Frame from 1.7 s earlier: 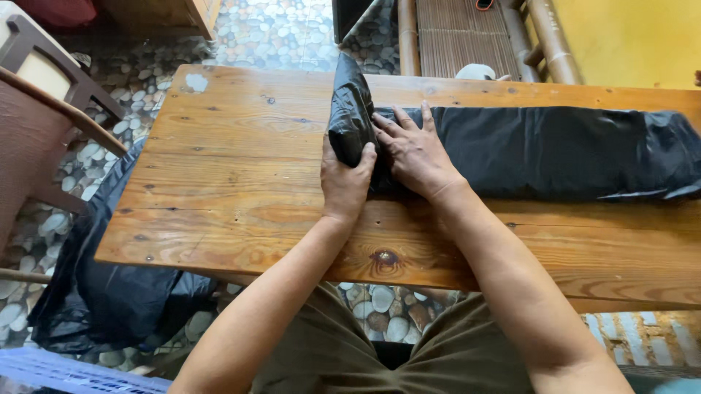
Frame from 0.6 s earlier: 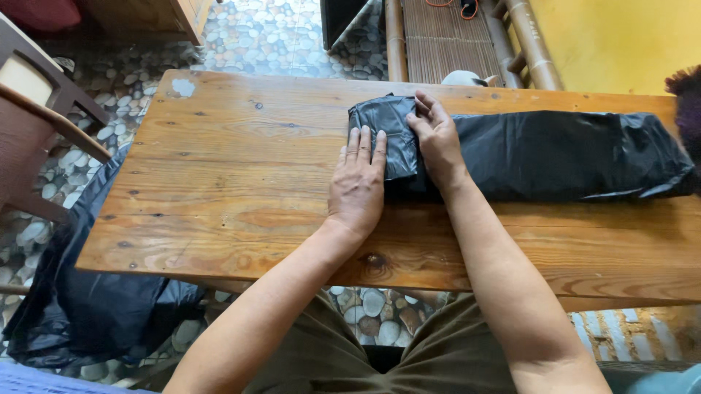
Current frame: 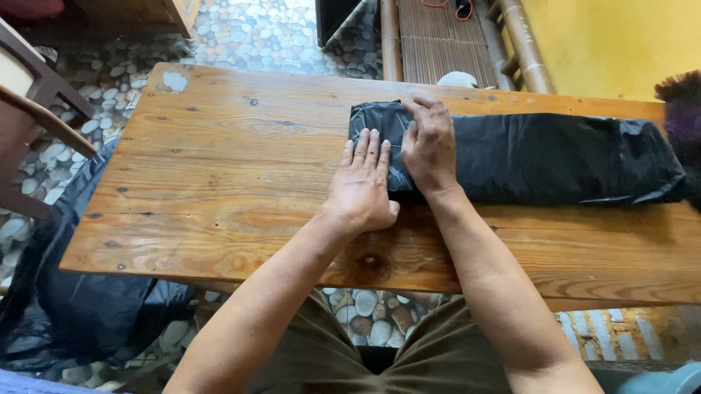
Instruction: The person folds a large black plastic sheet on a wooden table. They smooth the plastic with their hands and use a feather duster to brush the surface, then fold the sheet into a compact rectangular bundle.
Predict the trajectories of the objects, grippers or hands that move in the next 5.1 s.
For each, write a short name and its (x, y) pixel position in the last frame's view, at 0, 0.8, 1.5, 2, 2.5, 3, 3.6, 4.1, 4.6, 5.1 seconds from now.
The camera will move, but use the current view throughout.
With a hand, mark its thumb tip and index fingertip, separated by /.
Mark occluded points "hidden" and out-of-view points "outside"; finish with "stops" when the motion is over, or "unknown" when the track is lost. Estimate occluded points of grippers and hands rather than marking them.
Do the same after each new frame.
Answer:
black plastic sheet with blue trim: (515, 158) (513, 155) (511, 155) (512, 153) (511, 157) (516, 157) (522, 156) (518, 155) (520, 155) (500, 159)
left hand: (393, 207)/(385, 144) (401, 106)/(399, 104) (403, 104)/(397, 101) (405, 112)/(401, 98) (413, 124)/(405, 124) (424, 147)/(411, 122) (424, 148)/(413, 122) (409, 137)/(407, 113) (382, 129)/(356, 147) (363, 138)/(333, 130)
right hand: (415, 123)/(403, 97) (392, 137)/(393, 119) (391, 135)/(392, 117) (391, 136)/(394, 123) (417, 126)/(414, 113) (448, 143)/(448, 124) (446, 140)/(457, 114) (415, 180)/(415, 149) (414, 179)/(416, 152) (392, 181)/(396, 151)

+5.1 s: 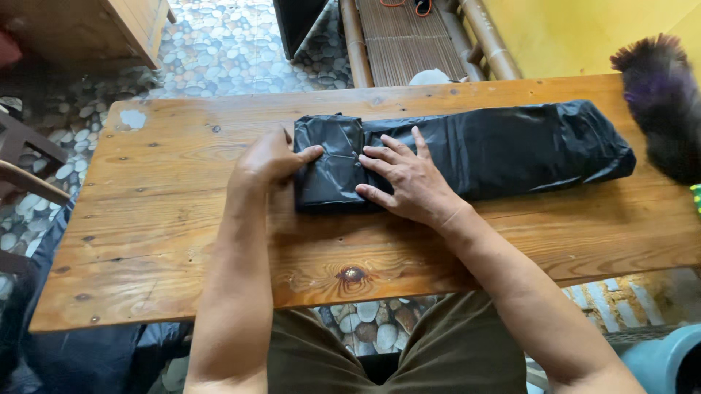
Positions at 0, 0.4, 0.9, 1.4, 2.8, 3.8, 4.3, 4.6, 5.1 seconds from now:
black plastic sheet with blue trim: (463, 154) (463, 157) (457, 153) (438, 153) (443, 151) stops
left hand: (326, 151)/(296, 147) (359, 154)/(357, 132) (383, 159)/(362, 134) (385, 168)/(358, 135) (397, 174)/(398, 148) stops
right hand: (360, 191)/(360, 161) (363, 186)/(358, 158) (416, 149)/(422, 129) (477, 131)/(491, 117) (480, 133)/(491, 118) (468, 119)/(471, 95) (436, 139)/(447, 118) (438, 135)/(448, 116) (582, 141)/(613, 141)

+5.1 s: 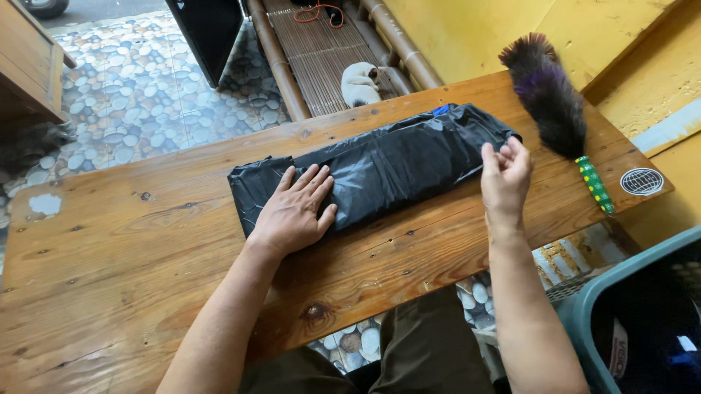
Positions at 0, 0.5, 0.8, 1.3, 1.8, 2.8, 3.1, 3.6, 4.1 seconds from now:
right hand: (485, 144)/(509, 139) (478, 162)/(491, 164) (386, 197)/(391, 166) (468, 169)/(491, 159) (462, 156)/(470, 164) (412, 160)/(430, 157) (434, 145)/(442, 146) (454, 140)/(474, 135) (455, 133)/(482, 113)

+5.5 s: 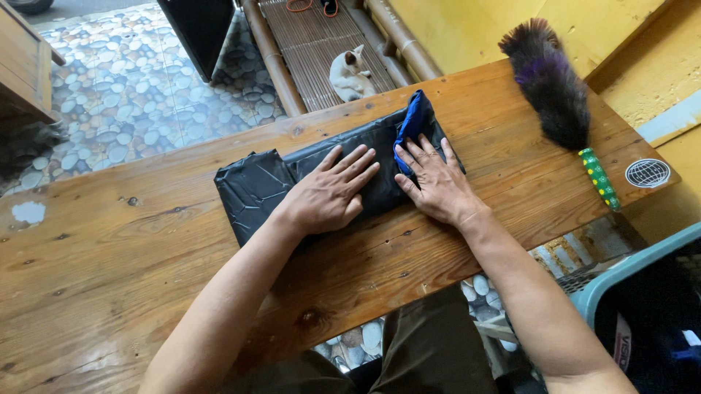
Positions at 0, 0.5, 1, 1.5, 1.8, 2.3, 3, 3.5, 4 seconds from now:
black plastic sheet with blue trim: (342, 175) (334, 172) (336, 172) (341, 173) (340, 170) (340, 172) (295, 187) (302, 188) (302, 188)
left hand: (355, 202)/(378, 165) (388, 199)/(409, 169) (388, 198)/(407, 169) (390, 197)/(408, 167) (391, 191)/(405, 166) (384, 164)/(400, 155) (289, 127)/(304, 138) (277, 118)/(294, 134) (266, 112)/(279, 127)
right hand: (395, 179)/(394, 147) (423, 165)/(413, 143) (425, 162)/(454, 135) (432, 153)/(456, 142) (428, 140)/(444, 138) (397, 155)/(422, 136) (365, 191)/(337, 159) (338, 225)/(316, 181) (296, 236)/(298, 200)

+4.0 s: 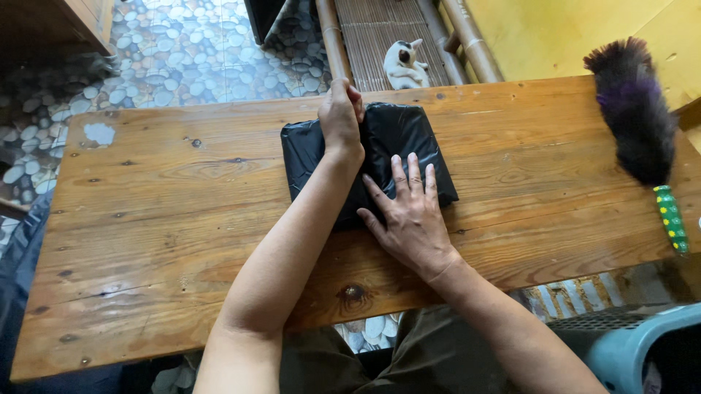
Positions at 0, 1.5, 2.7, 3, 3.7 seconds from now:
left hand: (348, 81)/(358, 99) (370, 181)/(363, 165) (369, 191)/(358, 182) (373, 189)/(363, 172) (387, 191)/(373, 141)
right hand: (355, 212)/(363, 177) (392, 155)/(385, 125) (396, 149)/(390, 121) (393, 150)/(385, 126) (384, 157)/(376, 136)

